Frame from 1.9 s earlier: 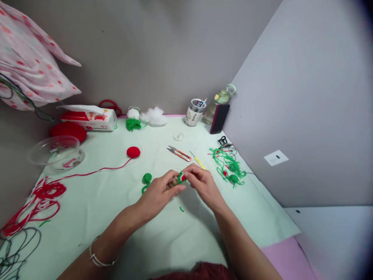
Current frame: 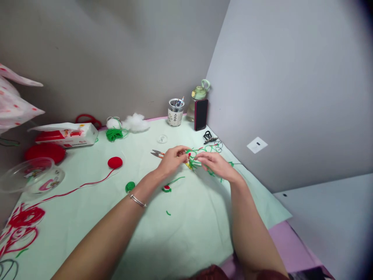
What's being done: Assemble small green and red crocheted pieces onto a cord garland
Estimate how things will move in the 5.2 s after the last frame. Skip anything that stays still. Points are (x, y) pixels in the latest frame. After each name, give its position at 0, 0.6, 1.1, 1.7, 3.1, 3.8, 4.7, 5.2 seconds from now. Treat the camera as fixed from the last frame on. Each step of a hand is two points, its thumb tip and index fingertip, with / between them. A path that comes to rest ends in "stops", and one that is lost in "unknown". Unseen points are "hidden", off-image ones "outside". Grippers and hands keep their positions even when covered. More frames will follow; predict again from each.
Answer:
crocheted watermelon slice: (189, 154) (158, 152) (163, 162) (178, 169) hidden hidden (146, 181) (146, 181)
crocheted watermelon slice: (212, 169) (212, 169) (212, 168) (195, 166) (144, 155) (147, 160) (146, 165) (145, 164)
green crocheted ball: (213, 178) (213, 178) (213, 178) (213, 178) (213, 178) (213, 178) (226, 169) (189, 179)
tangle of green yarn scraps: (199, 161) (201, 159) (203, 159) (195, 158) (200, 159) (204, 159) (215, 156) (215, 156)
left hand: (190, 156)/(192, 153) (161, 155)/(162, 153) (171, 164)/(168, 164) (191, 171)/(188, 171) (143, 154)/(140, 157) (145, 161)/(143, 164) (147, 169)/(151, 164) (195, 175)/(191, 173)
right hand: (198, 159)/(193, 162) (217, 166)/(213, 167) (216, 168)/(212, 169) (196, 164)/(195, 158) (215, 157)/(211, 155) (208, 154)/(205, 149) (227, 173)/(226, 167) (197, 181)/(190, 169)

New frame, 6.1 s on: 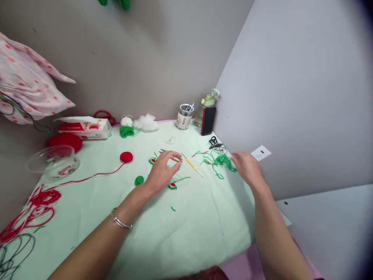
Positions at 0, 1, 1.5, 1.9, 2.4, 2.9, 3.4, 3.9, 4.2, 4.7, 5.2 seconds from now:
green crocheted ball: (226, 161) (190, 169) (176, 162) (171, 165) (165, 166) (158, 169) stops
left hand: (180, 163)/(183, 159) (192, 174)/(194, 166) (178, 165)/(177, 158) (174, 170)/(177, 162) (124, 185)/(125, 178) (105, 201)/(109, 194) (117, 194)/(121, 187) (118, 193)/(123, 187) (120, 195)/(125, 191) (129, 183)/(132, 177) (128, 195)/(130, 188)
right hand: (233, 159)/(231, 156) (194, 176)/(189, 174) (229, 158)/(227, 153) (190, 162)/(188, 166) (172, 171)/(171, 175) (156, 182)/(155, 189) (171, 168)/(171, 170) (168, 170)/(165, 166) (165, 172)/(165, 171) (156, 169)/(159, 171) (155, 167)/(161, 166)

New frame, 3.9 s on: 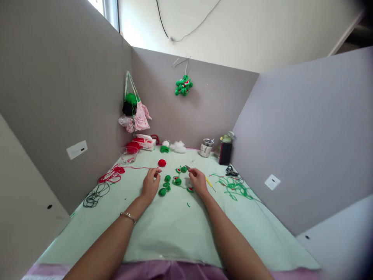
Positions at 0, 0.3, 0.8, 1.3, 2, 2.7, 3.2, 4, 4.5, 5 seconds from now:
crocheted watermelon slice: (175, 178) (175, 178) (175, 178) (180, 172) (177, 189) (176, 190) (175, 190) hidden hidden hidden
left hand: (158, 175)/(161, 173) (159, 177)/(162, 175) (166, 172)/(168, 169) (166, 175)/(167, 173) (176, 185)/(176, 189) (175, 184)/(178, 189) (172, 178)/(174, 183) (172, 181)/(176, 175) (172, 183)/(177, 176) (171, 183)/(176, 173)
right hand: (190, 174)/(188, 172) (188, 173)/(187, 174) (182, 172)/(183, 174) (184, 165)/(186, 167) (177, 181)/(180, 181) (177, 177)/(179, 180) (175, 179)/(178, 183) (174, 182)/(172, 183) (178, 178)/(180, 179) (175, 181)/(172, 184)

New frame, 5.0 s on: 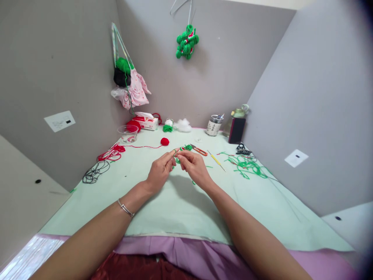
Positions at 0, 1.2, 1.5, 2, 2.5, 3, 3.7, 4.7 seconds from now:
left hand: (173, 159)/(179, 149) (172, 160)/(179, 152) (174, 161)/(179, 152) (173, 160)/(180, 152) (173, 161)/(180, 154) (171, 162)/(179, 154) (174, 157)/(172, 158) (173, 155)/(171, 158)

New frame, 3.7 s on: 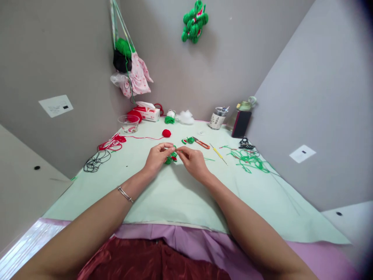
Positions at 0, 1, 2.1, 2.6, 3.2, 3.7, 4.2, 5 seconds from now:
crocheted watermelon slice: (174, 159) (174, 157) (182, 151) (183, 162) (183, 161) (192, 164) (192, 159) (185, 169)
green crocheted garland with balls and loop: (169, 159) (169, 159) (169, 159) (169, 159) (169, 159) (176, 149) (182, 149) (178, 154)
left hand: (177, 148)/(175, 149) (176, 146)/(174, 149) (180, 147)/(179, 151) (185, 158)/(186, 160) (174, 141)/(173, 144) (176, 157)/(175, 157) (180, 153)/(186, 152) (182, 150)/(180, 155)
right hand: (178, 152)/(175, 153) (178, 150)/(175, 155) (187, 144)/(188, 148) (194, 139)/(195, 142) (189, 143)/(188, 143) (194, 139)/(192, 142) (191, 144)/(191, 147) (184, 152)/(184, 155)

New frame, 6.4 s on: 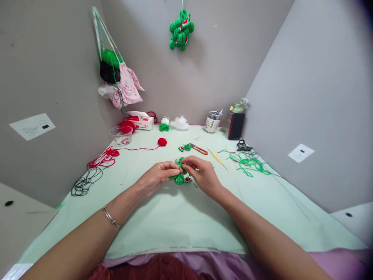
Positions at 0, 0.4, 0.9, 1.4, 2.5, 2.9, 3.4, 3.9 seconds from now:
crocheted watermelon slice: (188, 180) (183, 179) hidden hidden (173, 182) stops

